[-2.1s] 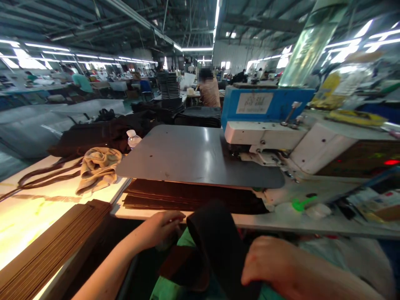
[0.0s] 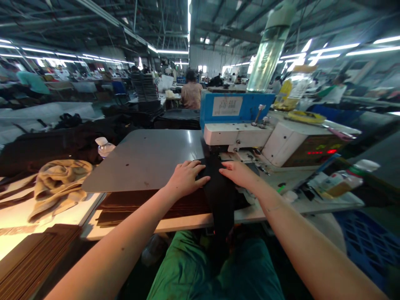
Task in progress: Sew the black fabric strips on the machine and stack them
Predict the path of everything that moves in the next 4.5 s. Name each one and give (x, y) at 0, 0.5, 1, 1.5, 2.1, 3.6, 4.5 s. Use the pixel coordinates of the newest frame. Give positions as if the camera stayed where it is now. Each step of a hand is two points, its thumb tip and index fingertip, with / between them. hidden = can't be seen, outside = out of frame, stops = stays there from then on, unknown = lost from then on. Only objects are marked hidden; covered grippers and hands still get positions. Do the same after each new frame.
black fabric strip: (222, 212) (221, 206) (222, 203) (223, 201) (222, 196) (216, 180) (210, 167)
left hand: (209, 177)/(206, 167) (210, 177)/(206, 166) (210, 174)/(206, 164) (209, 171)/(205, 162) (207, 168)/(205, 160) unknown
right hand: (219, 171)/(216, 170) (216, 162)/(214, 157) (216, 160)/(211, 159) stops

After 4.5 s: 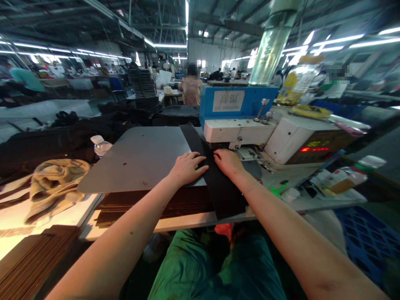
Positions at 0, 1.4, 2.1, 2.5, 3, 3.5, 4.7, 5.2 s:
black fabric strip: (211, 165) (197, 142) (186, 139) (188, 157) (225, 198) (234, 253) (216, 274) (216, 279)
left hand: (208, 166)/(206, 158) (202, 161)/(204, 155) (183, 157)/(187, 154) (192, 196)/(190, 199) (220, 258)/(223, 254) (191, 211)/(191, 209) (207, 240)/(208, 251) (205, 258)/(202, 269)
right hand: (215, 155)/(213, 154) (215, 153)/(215, 156) (226, 166)/(222, 165) (223, 195)/(215, 197) (253, 216)/(244, 216) (285, 280)/(287, 285) (213, 239)/(207, 243) (214, 252)/(210, 254)

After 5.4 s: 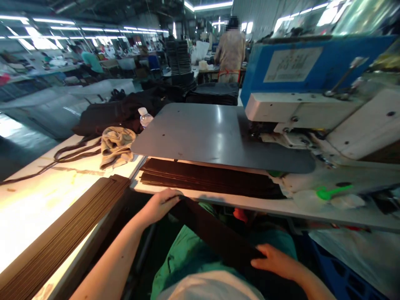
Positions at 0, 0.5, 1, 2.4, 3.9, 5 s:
black fabric strip: (220, 239) (199, 175) (207, 178) hidden hidden hidden
black fabric strip: hidden hidden (23, 266) (251, 199) (261, 187) (256, 176)
left hand: (179, 199)/(182, 200) (122, 160)/(132, 161) (104, 192)/(99, 190) (242, 153)/(243, 145) (245, 147)/(244, 141) (244, 145)/(243, 138)
right hand: (253, 265)/(253, 266) (265, 189)/(254, 178) (242, 191)/(239, 183) (249, 146)/(248, 148) (256, 137)/(250, 137) (255, 136)/(252, 136)

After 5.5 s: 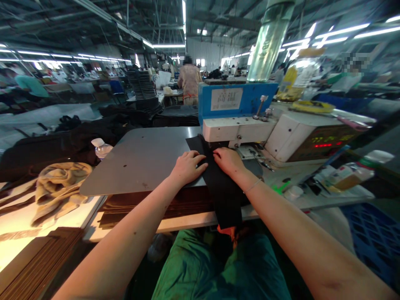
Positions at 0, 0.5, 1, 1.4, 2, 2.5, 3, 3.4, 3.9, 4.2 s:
black fabric strip: (221, 185) (219, 180) (214, 172) (211, 165) (207, 158) (201, 147) (196, 140) (192, 136) (190, 142) (192, 155)
left hand: (207, 164)/(206, 157) (207, 164)/(206, 157) (207, 164)/(206, 158) (207, 164)/(206, 158) (207, 164)/(206, 158) (208, 165)/(207, 158) (203, 160)/(204, 154) (197, 152)/(200, 147) (192, 160)/(191, 158) (191, 188)/(191, 180)
right hand: (215, 154)/(213, 154) (215, 155)/(213, 154) (216, 155)/(213, 154) (216, 155)/(214, 154) (216, 155)/(213, 154) (216, 155)/(213, 154) (215, 153)/(215, 155) (216, 154)/(214, 155) (224, 163)/(218, 162) (222, 186)/(214, 185)

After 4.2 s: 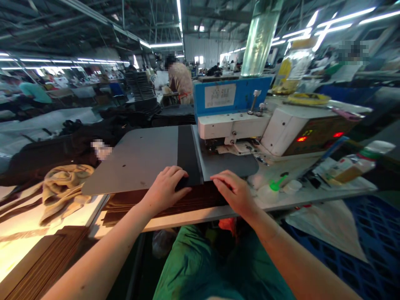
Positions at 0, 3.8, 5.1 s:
black fabric strip: (188, 152) (192, 223) (222, 255)
right hand: (216, 181)/(209, 180) (250, 202)/(247, 201) (221, 219)/(214, 219)

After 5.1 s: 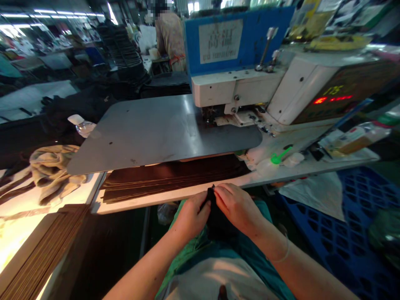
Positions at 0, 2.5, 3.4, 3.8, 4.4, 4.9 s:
black fabric strip: (219, 223) (180, 177) hidden hidden hidden hidden
black fabric strip: hidden outside (202, 162) (214, 178) (219, 174) (223, 171)
left hand: (208, 202)/(215, 203) (33, 242)/(33, 244) (186, 161)/(201, 138) (200, 143)/(199, 137) (202, 141)/(200, 133) (204, 139)/(200, 132)

